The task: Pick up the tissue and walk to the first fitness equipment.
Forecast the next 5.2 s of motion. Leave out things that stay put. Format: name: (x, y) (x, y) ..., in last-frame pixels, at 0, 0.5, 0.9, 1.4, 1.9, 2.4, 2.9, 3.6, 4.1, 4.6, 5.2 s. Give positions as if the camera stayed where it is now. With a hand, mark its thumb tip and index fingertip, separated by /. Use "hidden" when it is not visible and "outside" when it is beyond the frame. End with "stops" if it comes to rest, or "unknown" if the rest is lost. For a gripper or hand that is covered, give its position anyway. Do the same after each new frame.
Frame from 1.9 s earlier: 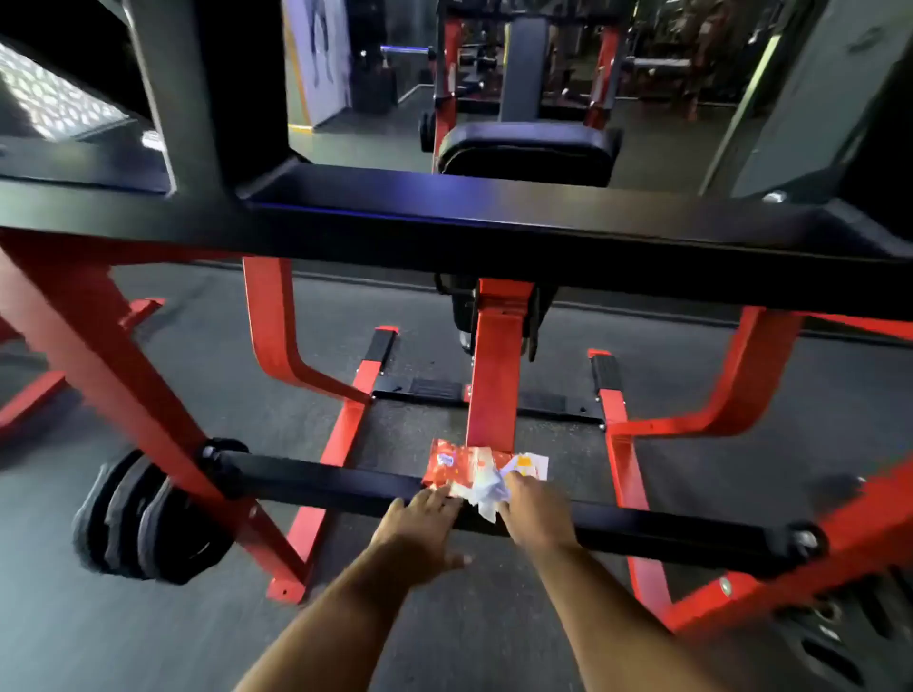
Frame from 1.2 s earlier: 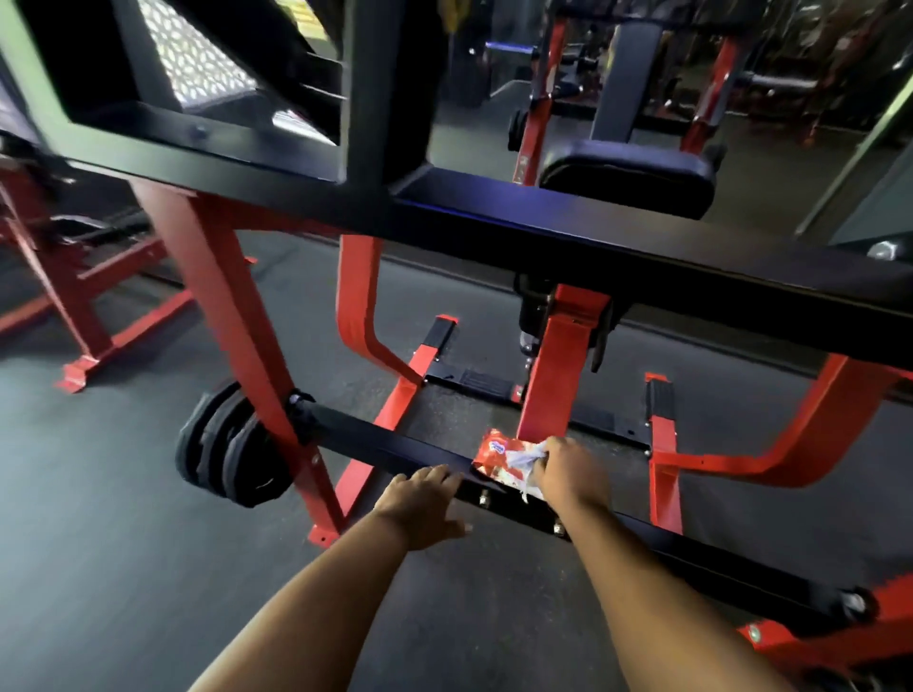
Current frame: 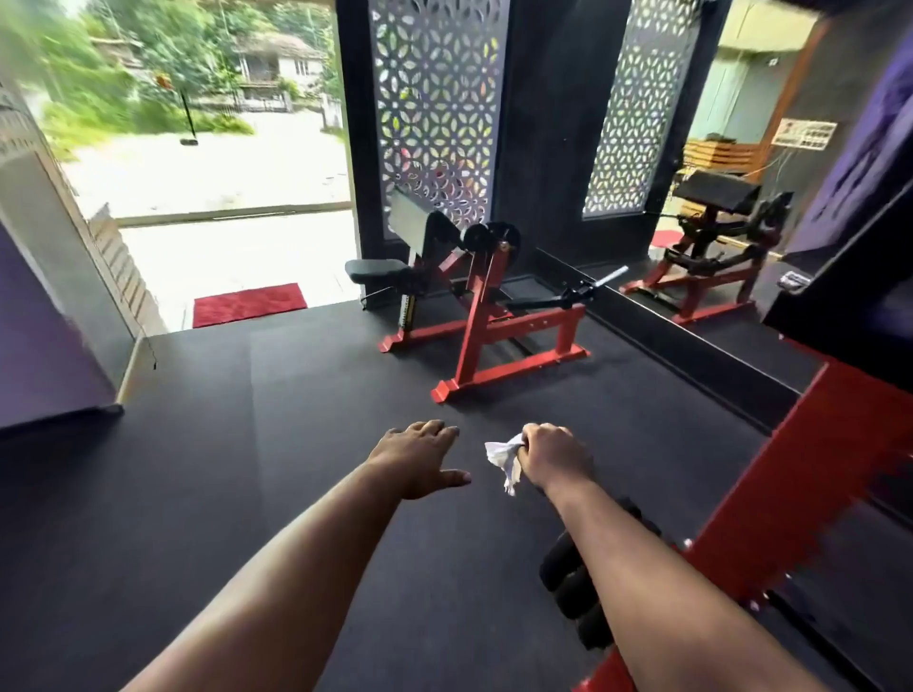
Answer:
white tissue: (505, 459) (488, 367) (509, 329) (566, 296) (607, 263) (662, 249) (678, 234) (660, 211) (628, 201) (577, 197) (541, 203)
left hand: (470, 474)/(456, 421) (454, 360)/(452, 332) (476, 321)/(481, 301) (541, 284)/(542, 272) (582, 256)/(584, 249) (638, 242)/(638, 237) (659, 228)/(656, 224) (651, 210)/(643, 208) (625, 203)/(614, 202) (578, 200)/(565, 201) (548, 202)/(537, 206)
right hand: (525, 444)/(525, 444) (504, 356)/(506, 359) (525, 322)/(525, 325) (579, 290)/(580, 293) (620, 256)/(620, 261) (674, 244)/(673, 248) (689, 229)/(688, 232) (666, 205)/(665, 208) (632, 195)/(631, 197) (579, 191)/(578, 194) (538, 198)/(536, 200)

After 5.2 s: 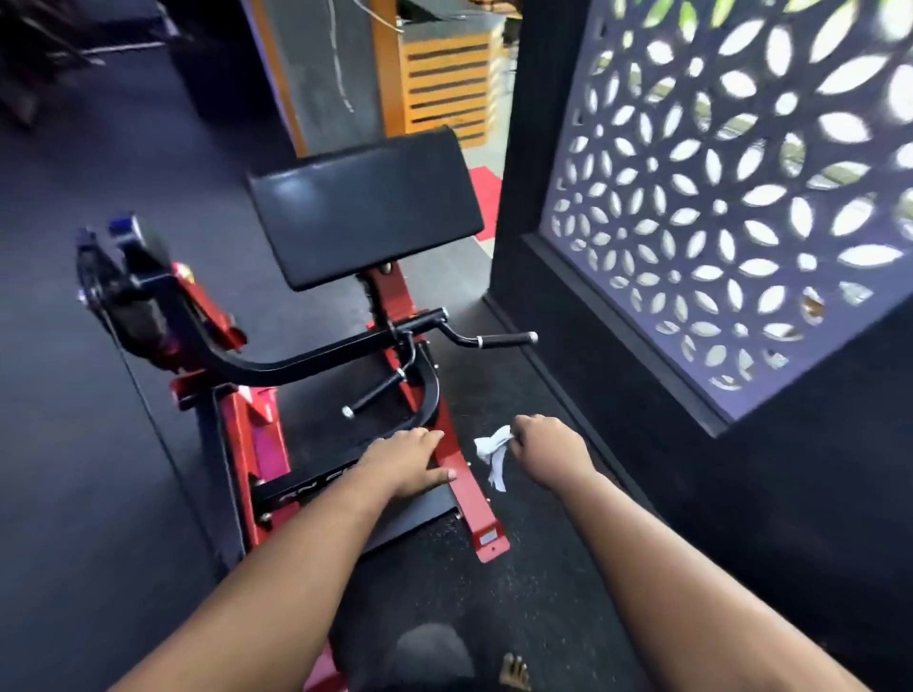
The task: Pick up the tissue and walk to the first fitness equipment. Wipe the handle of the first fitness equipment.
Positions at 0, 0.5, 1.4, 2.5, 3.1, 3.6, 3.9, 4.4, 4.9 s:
white tissue: (494, 452) (463, 368) (483, 261) (483, 318) (501, 334) (491, 333) (479, 339) (517, 332) (505, 339)
left hand: (456, 472)/(440, 428) (459, 378)/(451, 340) (480, 236)/(477, 246) (470, 310)/(466, 306) (440, 358)/(430, 342) stops
right hand: (514, 436)/(517, 437) (475, 351)/(476, 352) (489, 262)/(492, 260) (483, 316)/(484, 312) (487, 351)/(500, 337) (476, 344)/(491, 341) (467, 355)/(482, 338) (486, 352)/(509, 336) (489, 347)/(508, 342)

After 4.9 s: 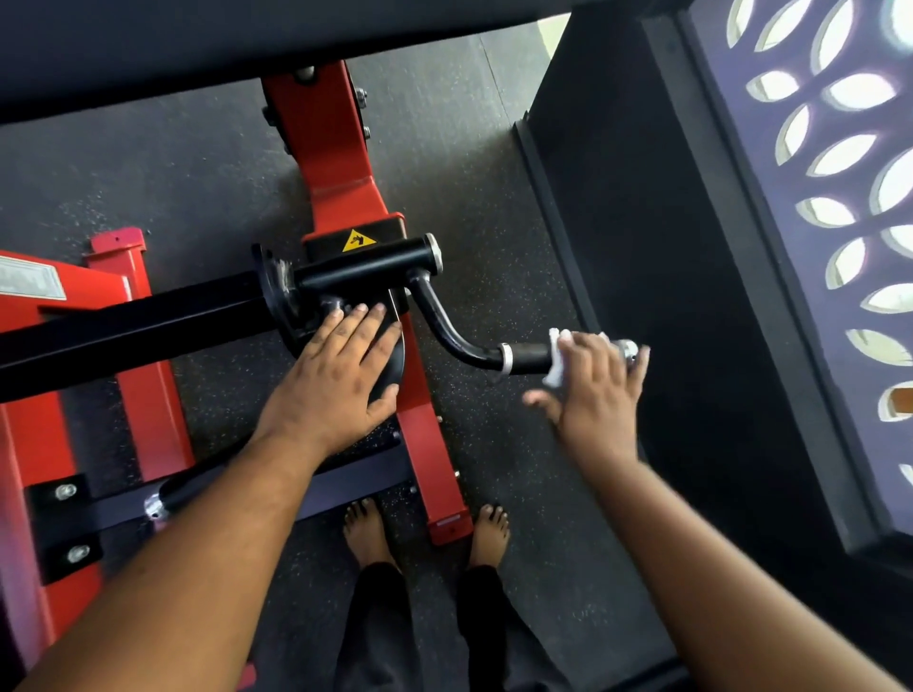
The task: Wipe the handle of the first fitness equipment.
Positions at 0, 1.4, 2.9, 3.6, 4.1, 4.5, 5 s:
white tissue: (565, 355) (574, 354) (552, 370) (558, 365) (565, 348) (539, 362) (557, 355)
right hand: (524, 384)/(567, 348) (536, 357)/(568, 342) (612, 319)/(565, 327) (638, 323)/(588, 339) (638, 327)/(591, 339) (591, 323)/(559, 331) (517, 378)/(545, 336)

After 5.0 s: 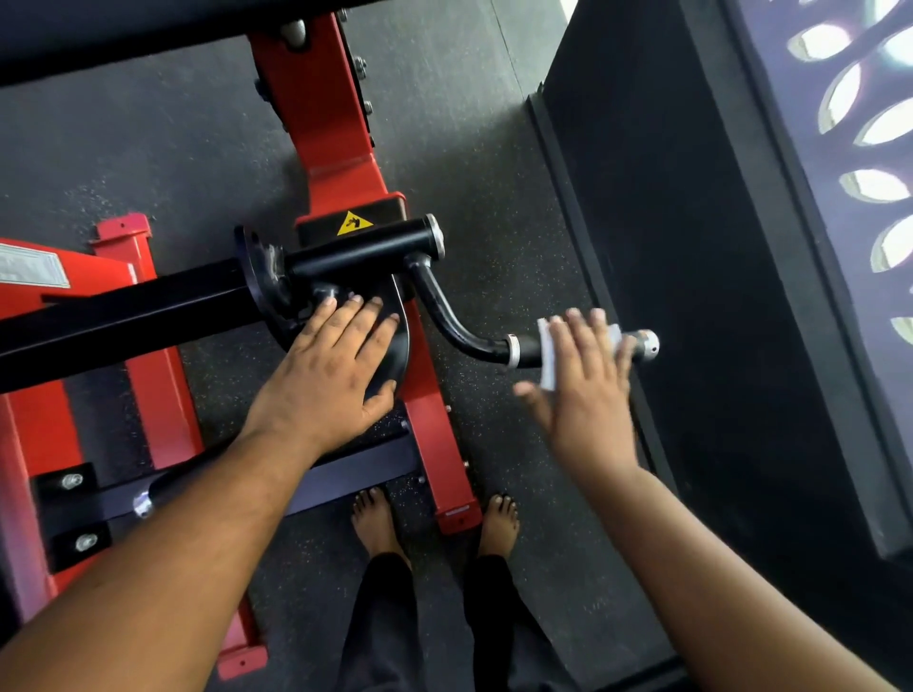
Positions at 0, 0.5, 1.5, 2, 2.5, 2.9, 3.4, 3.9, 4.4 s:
white tissue: (568, 348) (555, 347) (543, 349) (575, 338) (531, 347) (551, 345) (491, 351) (508, 345) (444, 347)
right hand: (523, 373)/(556, 327) (505, 363)/(559, 344) (512, 378)/(542, 331) (510, 377)/(571, 327) (489, 383)/(533, 330) (517, 345)/(558, 350) (449, 377)/(492, 348) (474, 361)/(523, 350) (424, 310)/(467, 345)

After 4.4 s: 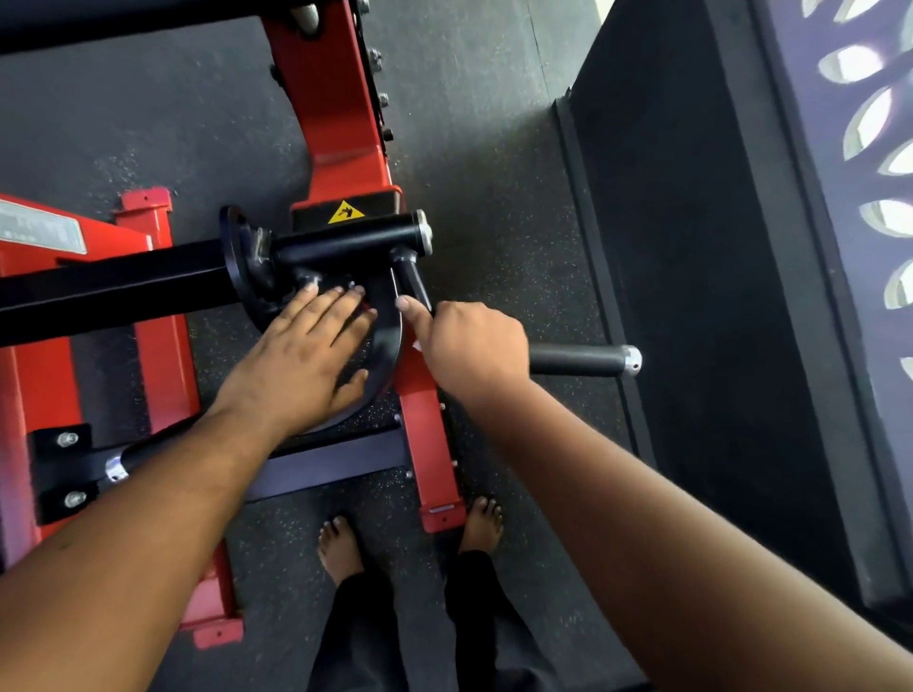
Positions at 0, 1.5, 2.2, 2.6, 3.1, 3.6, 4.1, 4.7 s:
white tissue: (421, 344) (531, 351) (245, 412) (146, 452) (191, 427) (213, 413) (232, 399) (231, 390)
left hand: (361, 369)/(357, 308) (359, 371)/(356, 305) (113, 482)/(97, 428) (103, 495)/(98, 447) (116, 482)/(115, 430) (109, 485)/(111, 429) (113, 484)/(115, 430) (116, 481)/(120, 432)
right hand: (403, 305)/(446, 344) (521, 382)/(527, 327) (263, 443)/(238, 390) (140, 461)/(160, 419) (196, 436)/(206, 398) (195, 419)/(246, 404) (203, 420)/(246, 387) (269, 398)/(245, 373)

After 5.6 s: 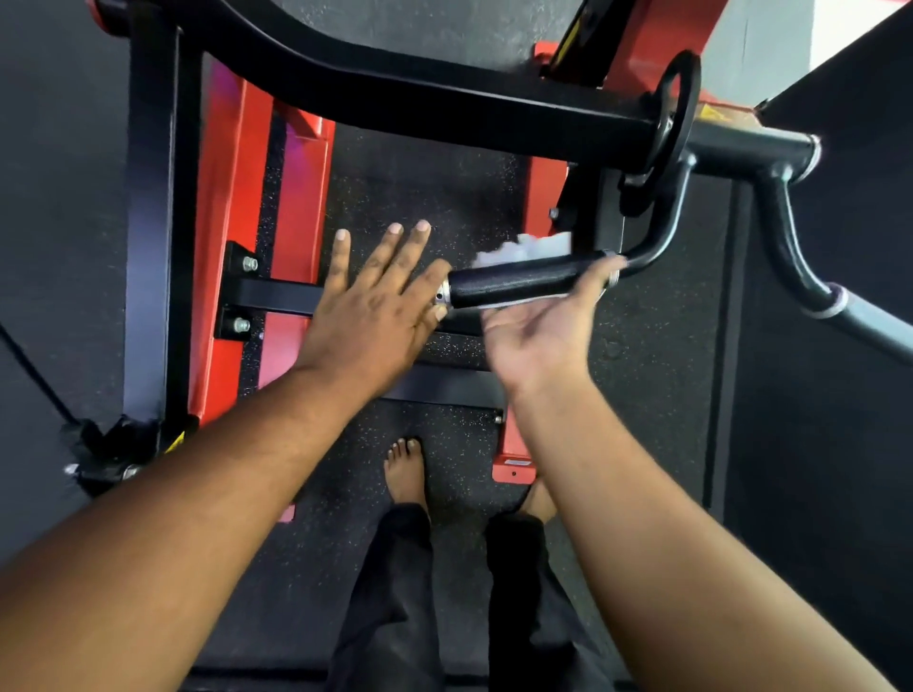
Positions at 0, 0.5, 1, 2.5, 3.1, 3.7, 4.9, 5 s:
white tissue: (525, 260) (549, 316) (558, 268) (671, 248) (562, 263) (565, 267) (470, 278) (519, 275)
left hand: (435, 302)/(437, 255) (439, 301)/(441, 254) (443, 301)/(435, 259) (538, 289)/(523, 232) (510, 292)/(493, 231) (447, 302)/(445, 251) (450, 308)/(438, 243) (458, 334)/(434, 251)
right hand: (620, 245)/(532, 231) (575, 310)/(554, 301) (522, 290)/(585, 264) (691, 247)/(656, 237) (539, 315)/(579, 242) (510, 348)/(559, 258) (510, 305)/(483, 253) (562, 309)/(523, 242)

